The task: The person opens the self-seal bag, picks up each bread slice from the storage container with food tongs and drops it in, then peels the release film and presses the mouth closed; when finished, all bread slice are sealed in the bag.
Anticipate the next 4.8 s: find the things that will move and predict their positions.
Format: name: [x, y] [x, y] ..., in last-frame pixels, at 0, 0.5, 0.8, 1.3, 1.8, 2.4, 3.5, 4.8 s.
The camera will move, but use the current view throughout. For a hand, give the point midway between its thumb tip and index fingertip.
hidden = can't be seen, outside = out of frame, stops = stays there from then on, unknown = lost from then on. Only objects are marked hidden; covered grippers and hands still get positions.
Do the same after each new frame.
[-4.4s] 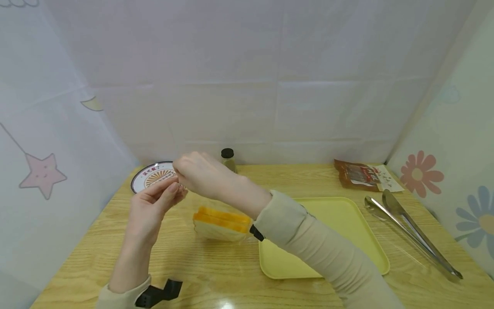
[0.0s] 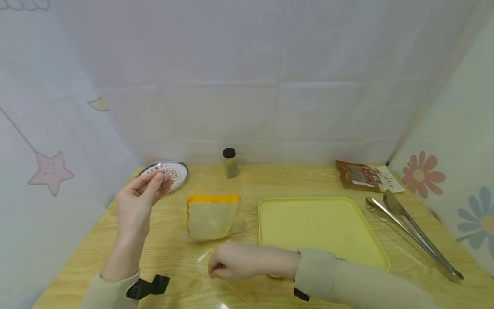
left hand: [158, 173] [158, 173] [158, 173] [158, 173] [159, 173] [159, 174] [161, 174] [157, 185]
right hand: [206, 276] [196, 258] [201, 256] [211, 211] [238, 168] [235, 167] [246, 165] [251, 173]

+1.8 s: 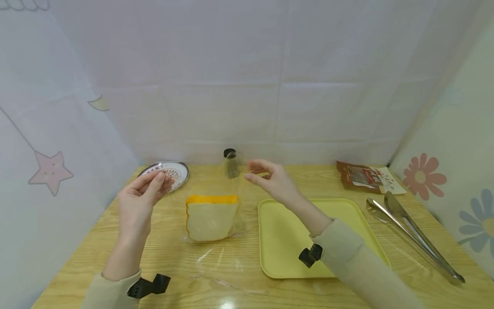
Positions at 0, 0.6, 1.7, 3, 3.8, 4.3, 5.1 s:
left hand: [159, 174] [160, 175] [161, 175] [157, 186] [159, 183] [167, 182] [167, 173]
right hand: [239, 169] [236, 168] [246, 166] [251, 174] [252, 176] [246, 178] [250, 174]

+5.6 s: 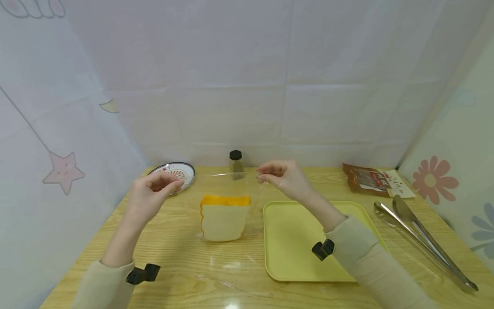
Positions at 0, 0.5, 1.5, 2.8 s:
right hand: [252, 176] [253, 175] [253, 175] [194, 186]

